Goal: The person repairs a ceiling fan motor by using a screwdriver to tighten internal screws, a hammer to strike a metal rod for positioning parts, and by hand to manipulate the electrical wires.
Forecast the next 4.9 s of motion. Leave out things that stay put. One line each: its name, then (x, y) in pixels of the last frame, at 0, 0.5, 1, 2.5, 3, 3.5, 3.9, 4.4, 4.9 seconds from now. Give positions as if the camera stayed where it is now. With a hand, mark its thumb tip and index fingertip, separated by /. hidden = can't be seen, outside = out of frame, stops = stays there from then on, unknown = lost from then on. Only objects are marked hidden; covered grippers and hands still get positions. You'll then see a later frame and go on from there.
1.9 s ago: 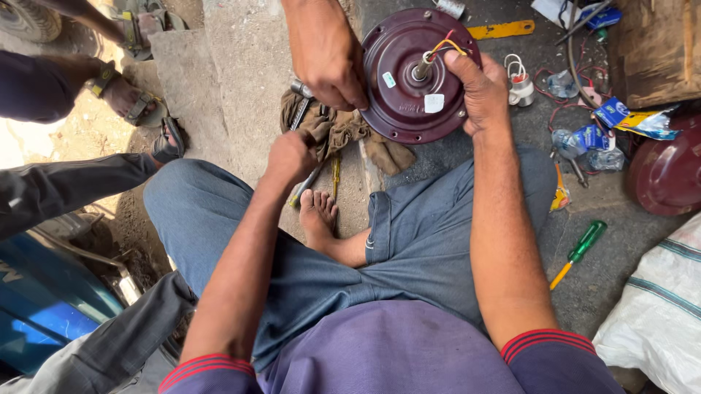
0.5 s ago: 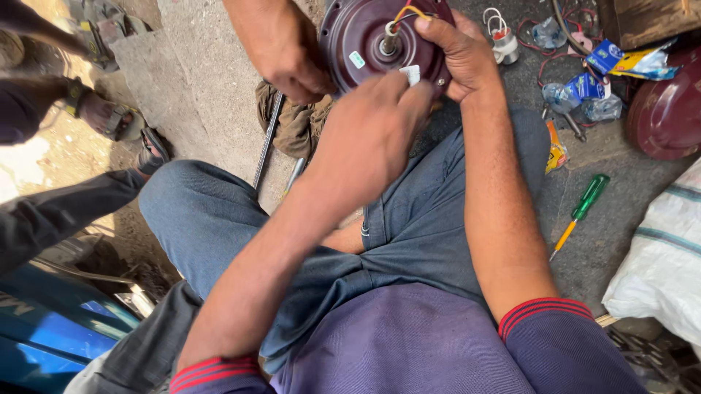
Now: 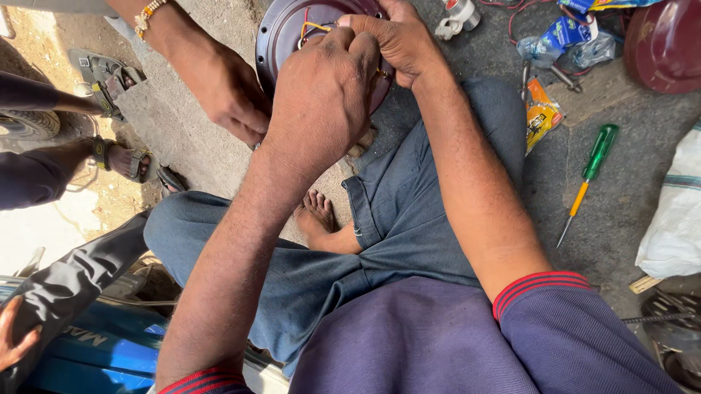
maroon ceiling fan motor with shaft and wires: (322, 53) (327, 51) (325, 55) (333, 63) (323, 60) (322, 66) (302, 68) (291, 72) (292, 71)
left hand: (371, 73)/(361, 57) (415, 64)/(411, 37) (414, 67)/(407, 48) (297, 37)/(287, 36) unknown
right hand: (348, 26)/outside (360, 43)/(360, 28) (372, 28)/(367, 17) (361, 26)/(353, 1) (346, 22)/outside (340, 32)/(339, 6) (311, 35)/(308, 14) (297, 39)/(291, 17) (298, 38)/(291, 16)

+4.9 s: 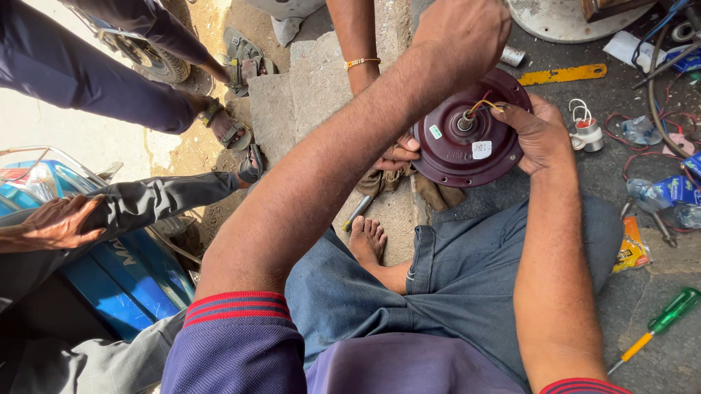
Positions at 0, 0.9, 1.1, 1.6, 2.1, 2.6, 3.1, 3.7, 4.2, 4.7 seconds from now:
maroon ceiling fan motor with shaft and wires: (469, 126) (492, 121) (487, 124) (481, 128) (484, 133) (483, 131) (488, 134) stops
small yellow-handled screwdriver: hidden (442, 210) (477, 206) stops
left hand: (500, 45)/(493, 40) (432, 192)/(428, 184) (437, 241)/(435, 204) (420, 177)/(413, 164) (427, 156)/(419, 149) (466, 209)/(459, 204) (432, 151)/(430, 145) (436, 153)/(431, 144) (438, 159)/(437, 147) (461, 214)/(457, 201)
right hand: (499, 109)/(498, 92) (529, 108)/(525, 91) (525, 115)/(521, 96) (519, 116)/(511, 96) (524, 118)/(517, 100) (525, 117)/(519, 100) (531, 117)/(531, 97) stops

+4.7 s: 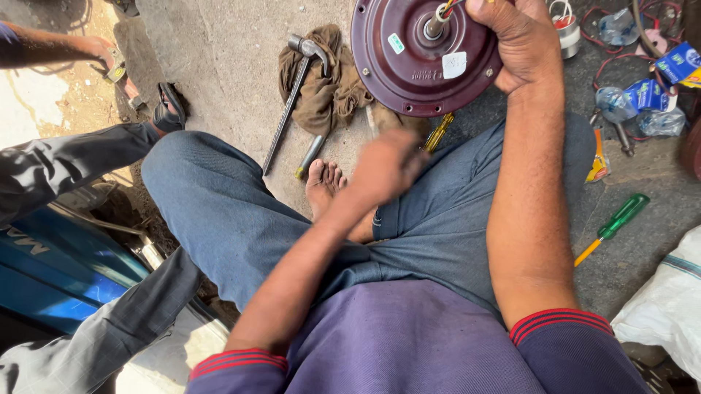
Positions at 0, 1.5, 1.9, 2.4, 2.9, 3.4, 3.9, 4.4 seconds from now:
maroon ceiling fan motor with shaft and wires: (428, 38) (435, 35) (444, 37) (457, 36) (456, 44) (448, 38) (446, 40) (453, 38)
left hand: (415, 141)/(408, 128) (369, 62)/(357, 73) (393, 81)/(366, 81) (365, 73)/(357, 63) (356, 80)/(341, 82) (356, 100)/(347, 92) (363, 111)/(356, 115) (353, 92)/(334, 102)
right hand: (475, 3)/outside (478, 10)/outside (484, 8)/outside (495, 9)/outside (489, 16)/outside (482, 14)/outside (484, 19)/outside (496, 11)/outside

